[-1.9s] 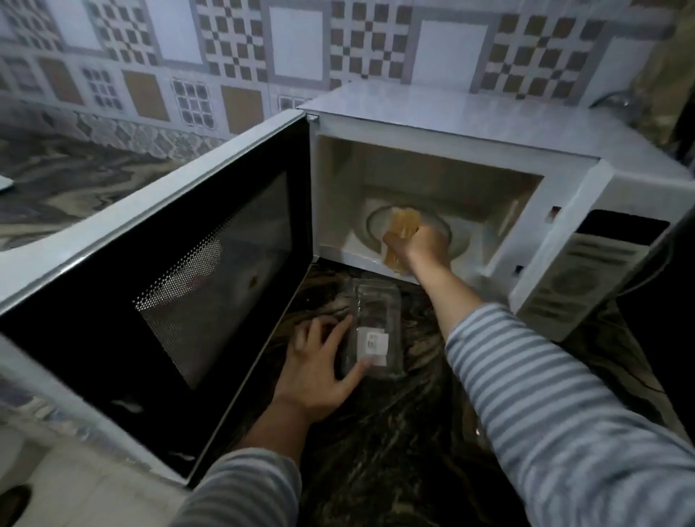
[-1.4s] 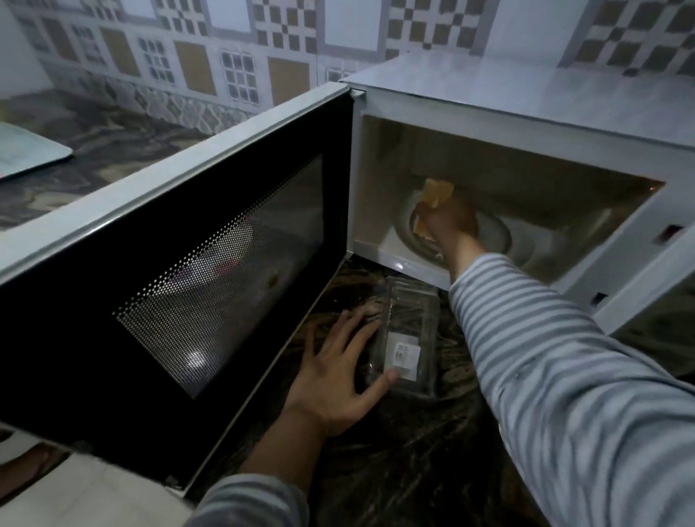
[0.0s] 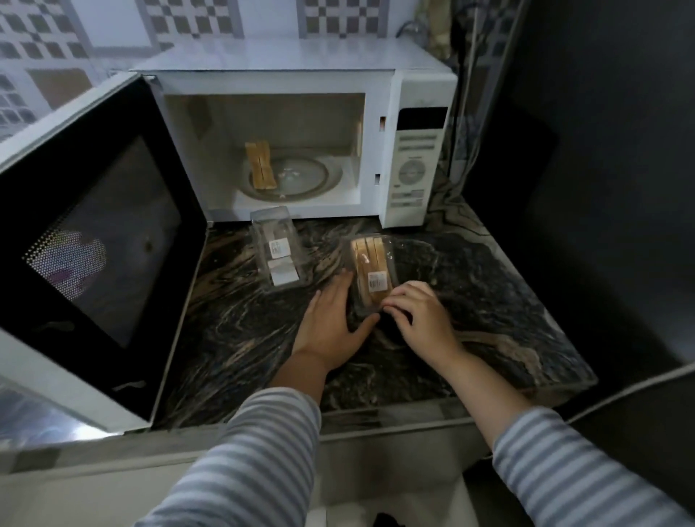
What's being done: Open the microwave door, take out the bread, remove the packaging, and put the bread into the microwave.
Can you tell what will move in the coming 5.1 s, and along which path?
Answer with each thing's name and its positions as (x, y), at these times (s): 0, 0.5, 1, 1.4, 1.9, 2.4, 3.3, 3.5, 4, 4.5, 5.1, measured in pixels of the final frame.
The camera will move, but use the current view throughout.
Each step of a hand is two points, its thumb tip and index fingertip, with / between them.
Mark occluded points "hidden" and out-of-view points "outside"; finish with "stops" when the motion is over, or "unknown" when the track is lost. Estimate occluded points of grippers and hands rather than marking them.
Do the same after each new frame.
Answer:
triangular bread sandwich: (370, 267) (370, 267) (370, 267) (370, 267) (348, 254) (326, 251) (391, 218) (361, 172) (312, 155) (294, 152) (297, 162)
clear plastic sandwich box: (371, 274) (351, 274) (355, 273) (361, 247) (347, 225) (328, 231) (328, 253) stops
left hand: (377, 310)/(350, 265) (362, 303)/(325, 259) (364, 307)/(330, 259) (349, 251)/(339, 229) (329, 233)/(329, 218) (297, 245)/(303, 237) (331, 285)/(321, 260) (330, 272)/(307, 247) (321, 282)/(297, 256) (323, 278)/(298, 257) (323, 280)/(293, 244)
right hand: (388, 308)/(381, 306) (369, 299)/(362, 302) (378, 290)/(370, 295) (377, 284)/(385, 257) (335, 276)/(352, 272) (318, 272)/(336, 266) (386, 232)/(397, 233) (358, 189)/(370, 190) (303, 165)/(319, 168) (285, 163)/(302, 158) (310, 169)/(324, 163)

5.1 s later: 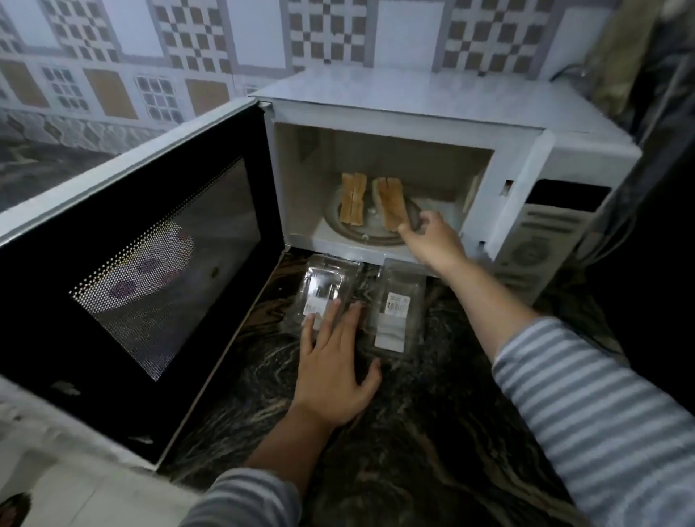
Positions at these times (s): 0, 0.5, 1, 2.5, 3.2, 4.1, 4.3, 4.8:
clear plastic sandwich box: (324, 292) (324, 292) (324, 292) (321, 282) (330, 302) (380, 366) stops
clear plastic sandwich box: (395, 310) (395, 310) (406, 316) (496, 379) stops
left hand: (380, 356)/(358, 302) (391, 349)/(388, 342) (387, 344)/(395, 338) (361, 308)/(363, 305) (310, 332)/(300, 312) (356, 420)/(356, 377) (358, 422)/(357, 374) (363, 418)/(358, 371)
right hand: (401, 220)/(420, 213) (411, 333)/(425, 311) (427, 348)/(431, 343) (411, 350)/(406, 334) (338, 336)/(338, 321) (403, 418)/(403, 389) (401, 416)/(405, 387) (395, 416)/(397, 408)

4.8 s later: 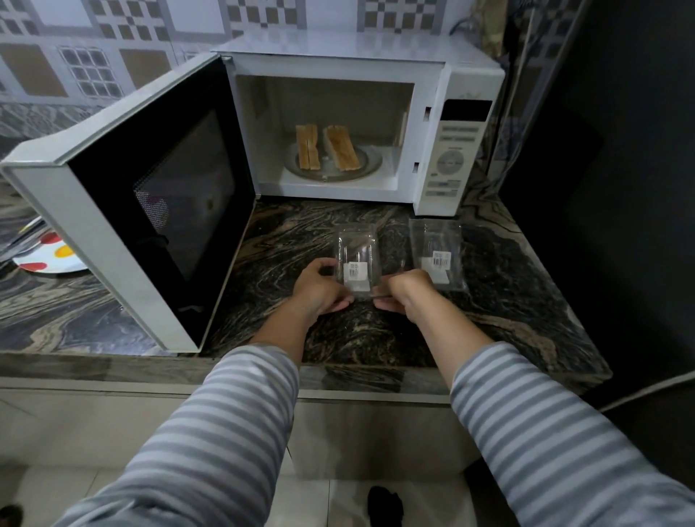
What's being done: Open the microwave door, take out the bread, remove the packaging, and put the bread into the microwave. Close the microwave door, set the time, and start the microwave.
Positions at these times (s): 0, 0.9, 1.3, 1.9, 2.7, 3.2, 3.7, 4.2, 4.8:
clear plastic sandwich box: (357, 262) (359, 255) (355, 252) (330, 149) (325, 33) (319, 19) stops
clear plastic sandwich box: (438, 254) (431, 250) (429, 246) (412, 152) (380, 27) (384, 21) (389, 18) stops
microwave door: (168, 198) (168, 198) (168, 198) (168, 198) (168, 198) (168, 198) (177, 210) (195, 211) (309, 158)
left hand: (350, 295)/(340, 267) (380, 254)/(354, 214) (380, 265)/(354, 219) (359, 160)/(322, 92) (344, 16)/outside (313, 2)/outside (137, 63)/(163, 64) (181, 81)/(209, 83) (371, 97)/(361, 62)
right hand: (373, 292)/(373, 286) (420, 250)/(446, 218) (416, 256)/(439, 217) (399, 166)/(437, 106) (363, 14)/outside (364, 15)/outside (97, 106)/(147, 100) (147, 165)/(168, 118) (430, 103)/(444, 72)

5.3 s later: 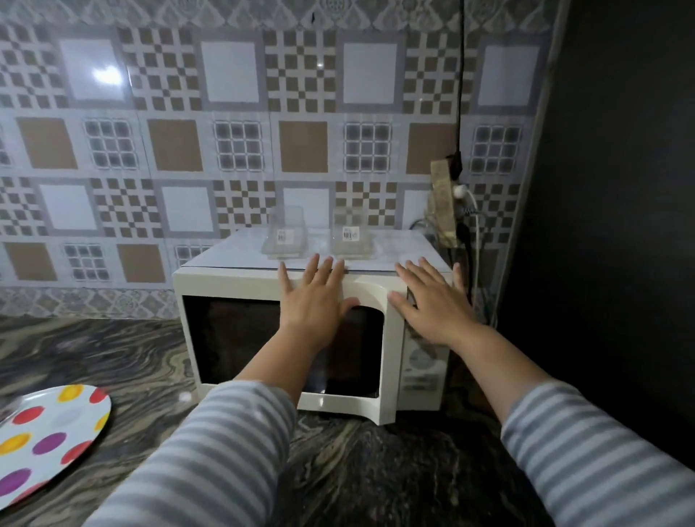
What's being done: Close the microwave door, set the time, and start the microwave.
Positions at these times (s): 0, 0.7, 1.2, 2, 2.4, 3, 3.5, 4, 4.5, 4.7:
left hand: (356, 291)/(342, 253) (362, 289)/(346, 253) (358, 288)/(344, 256) (387, 462)/(370, 425) stops
right hand: (389, 289)/(398, 258) (389, 290)/(407, 259) (396, 288)/(409, 260) (419, 420)/(422, 375) (427, 411)/(428, 362) (420, 436)/(419, 398) (410, 457)/(403, 432) (411, 460)/(404, 433) (416, 456)/(409, 439) (426, 424)/(427, 385)

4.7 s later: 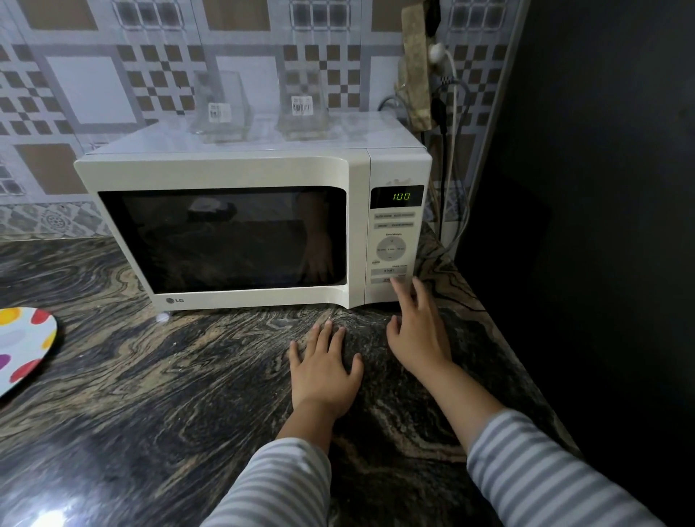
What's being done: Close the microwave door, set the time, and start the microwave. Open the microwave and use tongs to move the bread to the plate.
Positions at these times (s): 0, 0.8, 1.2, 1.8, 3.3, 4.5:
microwave door: (228, 236) (228, 236) (228, 236) (232, 237) (233, 255) (96, 352)
left hand: (358, 350)/(341, 320) (351, 337)/(329, 306) (367, 183)/(314, 127) (374, 197)/(317, 142) (371, 218)/(296, 145) outside
right hand: (395, 312)/(396, 275) (393, 289)/(389, 261) (386, 154)/(377, 126) (372, 164)/(373, 135) (350, 161)/(341, 145) outside

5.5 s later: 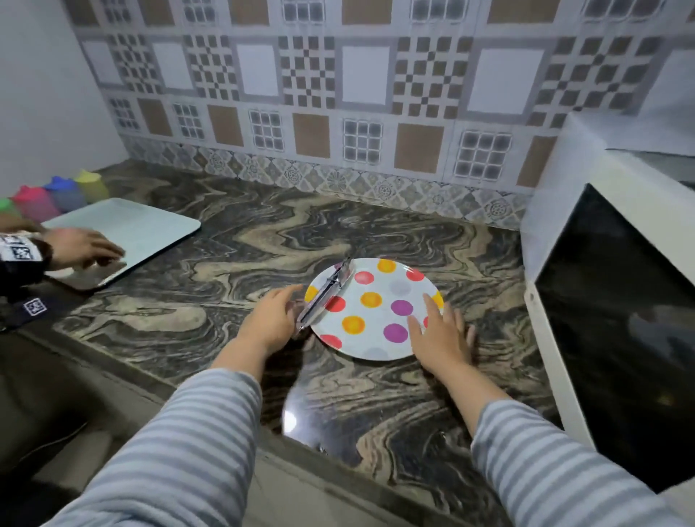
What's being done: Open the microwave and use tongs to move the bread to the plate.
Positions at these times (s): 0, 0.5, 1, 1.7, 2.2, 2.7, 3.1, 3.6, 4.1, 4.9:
polka-dot plate: (374, 308) (374, 308) (371, 319) (365, 447) outside outside outside outside outside outside
metal tongs: (324, 294) (324, 294) (331, 315) (302, 451) outside outside outside outside outside outside
left hand: (292, 309)/(299, 290) (324, 292)/(328, 279) (319, 292)/(326, 282) (306, 439)/(304, 406) outside outside outside outside outside/(660, 406) outside/(662, 408)
right hand: (412, 315)/(426, 296) (414, 311)/(432, 295) (399, 323)/(416, 310) (426, 462)/(451, 419) outside unknown

